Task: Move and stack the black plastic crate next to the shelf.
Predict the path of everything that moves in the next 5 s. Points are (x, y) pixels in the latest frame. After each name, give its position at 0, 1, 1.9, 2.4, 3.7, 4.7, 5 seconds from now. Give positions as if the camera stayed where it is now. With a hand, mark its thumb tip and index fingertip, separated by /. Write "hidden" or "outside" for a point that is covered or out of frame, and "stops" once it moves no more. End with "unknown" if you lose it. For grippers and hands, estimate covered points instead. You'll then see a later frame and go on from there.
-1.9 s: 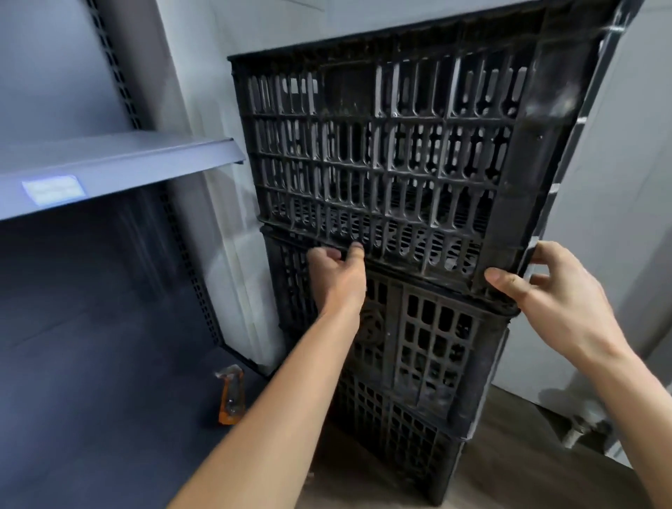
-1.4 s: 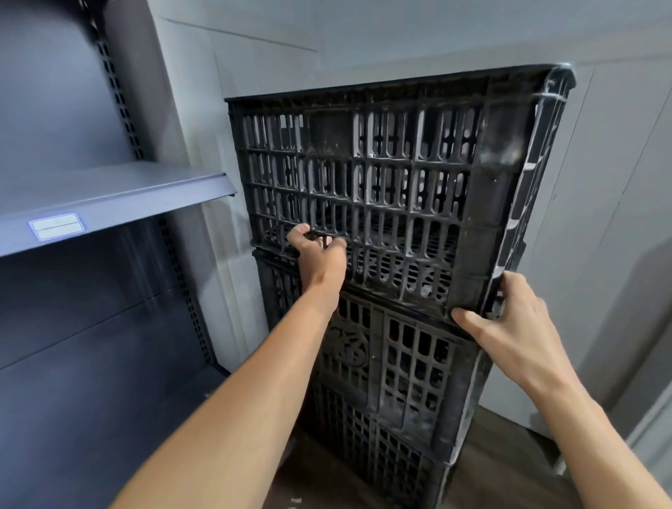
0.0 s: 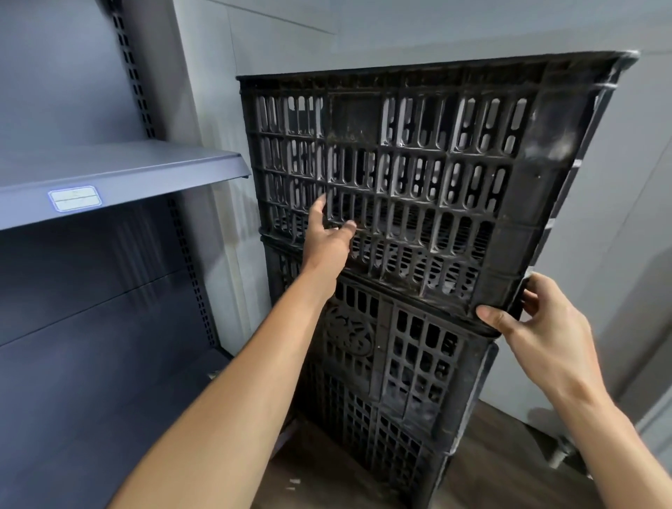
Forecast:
left hand: (351, 224)/(323, 198) (307, 253)/(299, 248) (328, 255)/(327, 261) (328, 253)/(327, 259) (324, 261)/(320, 261) (329, 258)/(338, 264) (320, 255)/(330, 262)
right hand: (480, 307)/(500, 285) (477, 306)/(506, 283) (499, 301)/(508, 282) (496, 298)/(502, 287) (496, 308)/(505, 297) (492, 293)/(493, 279) (485, 290)/(487, 280)

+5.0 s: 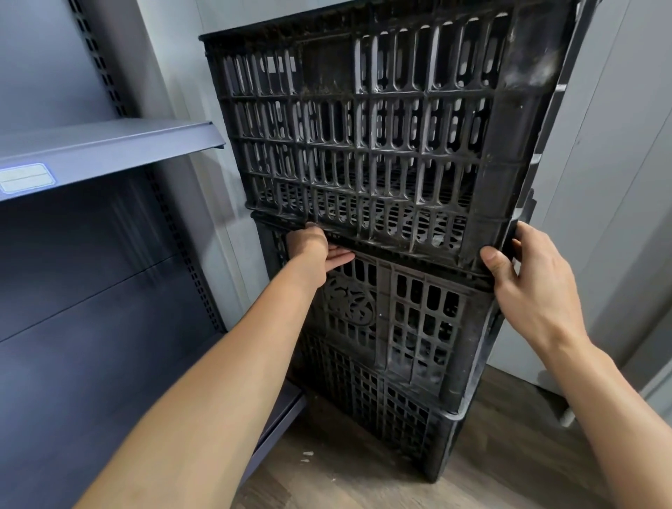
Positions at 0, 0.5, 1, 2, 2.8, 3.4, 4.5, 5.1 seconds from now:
left hand: (313, 227)/(324, 235) (317, 227)/(328, 235) (332, 231)/(304, 237) (459, 387)/(447, 366) (473, 412)/(424, 388) (467, 414)/(421, 382) (467, 418)/(421, 392) (464, 416)/(418, 381)
right hand: (489, 249)/(491, 239) (490, 252)/(495, 235) (487, 258)/(523, 226) (475, 325)/(475, 313) (461, 333)/(476, 316) (458, 328)/(472, 316) (456, 352)/(464, 329) (465, 340)/(476, 323)

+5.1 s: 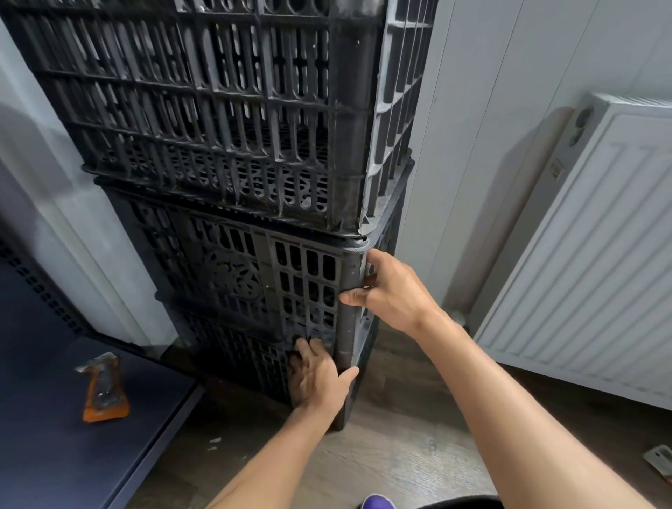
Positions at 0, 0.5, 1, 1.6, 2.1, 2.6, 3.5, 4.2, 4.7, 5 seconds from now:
black plastic crate: (247, 94) (247, 94) (243, 72) (250, 78) (251, 84) (246, 79) (250, 75) (251, 86) (254, 113) (254, 113)
left hand: (355, 365)/(314, 343) (313, 273)/(308, 273) (339, 246)/(319, 202) (346, 250)/(323, 206) (350, 247)/(333, 207) (355, 250)/(330, 203) (357, 248)/(334, 208) (325, 257)/(327, 206) (290, 147)/(303, 164) outside
right hand: (343, 296)/(352, 278) (349, 255)/(383, 233) (346, 254)/(376, 187) (345, 247)/(363, 198) (348, 243)/(371, 198) (346, 250)/(364, 188) (353, 225)/(374, 188) (351, 215)/(379, 181) (418, 155)/(387, 170) outside

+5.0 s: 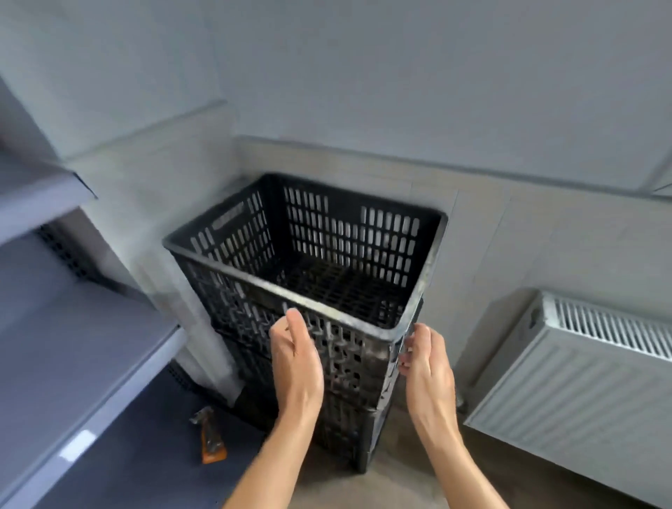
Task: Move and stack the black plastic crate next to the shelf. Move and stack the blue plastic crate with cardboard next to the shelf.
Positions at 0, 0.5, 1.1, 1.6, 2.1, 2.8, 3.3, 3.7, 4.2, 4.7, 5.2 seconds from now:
black plastic crate: (310, 278) (312, 284) (304, 296) (310, 292) (315, 299) (324, 304) (321, 308) (322, 310) (317, 305) (322, 300) (322, 300)
left hand: (288, 311)/(304, 321) (318, 301)/(265, 299) (314, 315)/(300, 314) (311, 307)/(289, 305) (310, 311)/(295, 307) (318, 314)/(302, 311) (318, 311)/(295, 310) (314, 315)/(306, 309) (325, 287)/(280, 314) (330, 328)/(352, 339) (224, 474)/(231, 484)
right hand: (427, 328)/(411, 322) (403, 282)/(434, 256) (412, 295)/(429, 268) (401, 295)/(413, 265) (402, 292)/(421, 273) (411, 290)/(421, 277) (412, 286)/(425, 272) (419, 290)/(429, 280) (413, 280)/(430, 283) (397, 302)/(409, 335) (272, 477)/outside

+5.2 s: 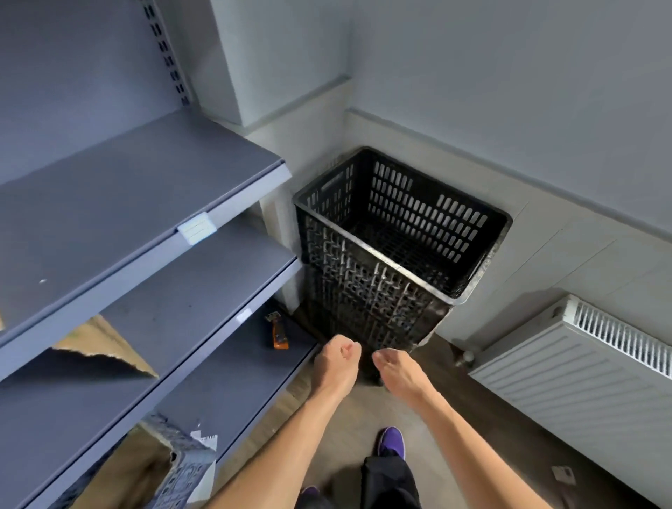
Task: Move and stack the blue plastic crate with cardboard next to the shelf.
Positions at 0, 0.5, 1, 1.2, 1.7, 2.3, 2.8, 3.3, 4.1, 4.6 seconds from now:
blue plastic crate with cardboard: (136, 470) (136, 470) (136, 470) (136, 470) (136, 470) (136, 470) (123, 470) (127, 467) (172, 487) (244, 486)
left hand: (355, 346)/(357, 352) (254, 462)/(262, 445) outside outside outside outside outside outside outside outside
right hand: (378, 354)/(381, 376) (280, 447)/(278, 466) outside outside outside outside outside outside outside outside

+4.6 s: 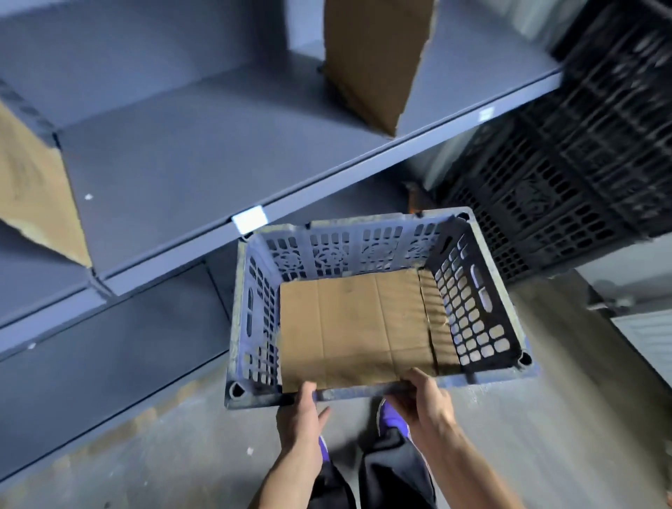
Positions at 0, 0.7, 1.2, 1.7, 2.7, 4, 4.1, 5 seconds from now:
blue plastic crate with cardboard: (373, 315) (574, 309) (653, 314) outside outside outside outside outside
left hand: (317, 386)/(318, 393) (489, 363)/(466, 415) (552, 408)/(547, 374) (595, 359)/(633, 371) outside outside outside outside
right hand: (398, 376)/(395, 383) (590, 391)/(597, 401) outside outside outside unknown

